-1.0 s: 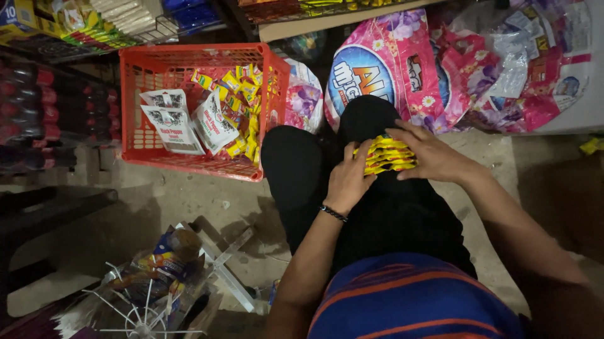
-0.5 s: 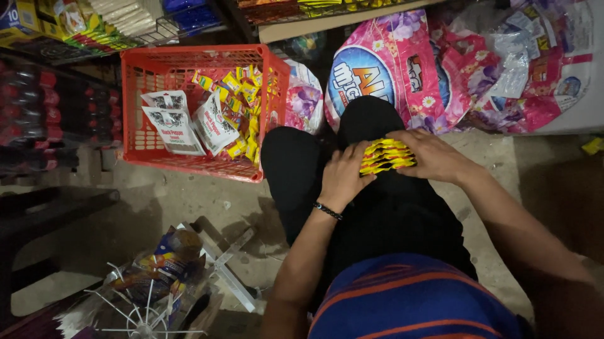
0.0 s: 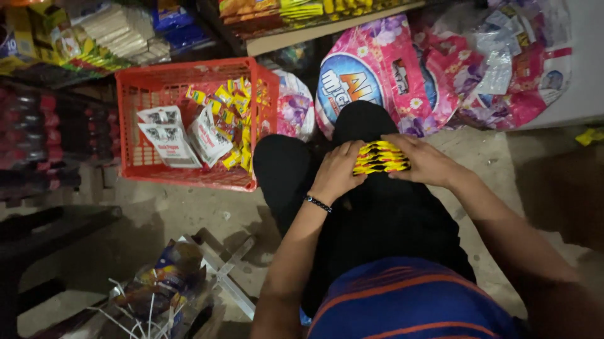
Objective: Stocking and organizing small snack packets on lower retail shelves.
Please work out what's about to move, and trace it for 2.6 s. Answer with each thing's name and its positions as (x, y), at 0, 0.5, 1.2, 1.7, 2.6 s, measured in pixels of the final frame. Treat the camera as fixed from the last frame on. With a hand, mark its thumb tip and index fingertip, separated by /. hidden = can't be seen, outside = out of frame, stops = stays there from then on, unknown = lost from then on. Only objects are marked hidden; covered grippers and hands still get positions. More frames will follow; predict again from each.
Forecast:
stack of yellow snack packets: (381, 157) (405, 141) (486, 57) (510, 14) outside
left hand: (364, 176)/(361, 142) (378, 157)/(390, 118) (437, 63)/(492, 15) (458, 2)/outside outside
right hand: (392, 175)/(384, 136) (413, 163)/(416, 123) (474, 90)/(519, 38) (490, 53)/outside outside

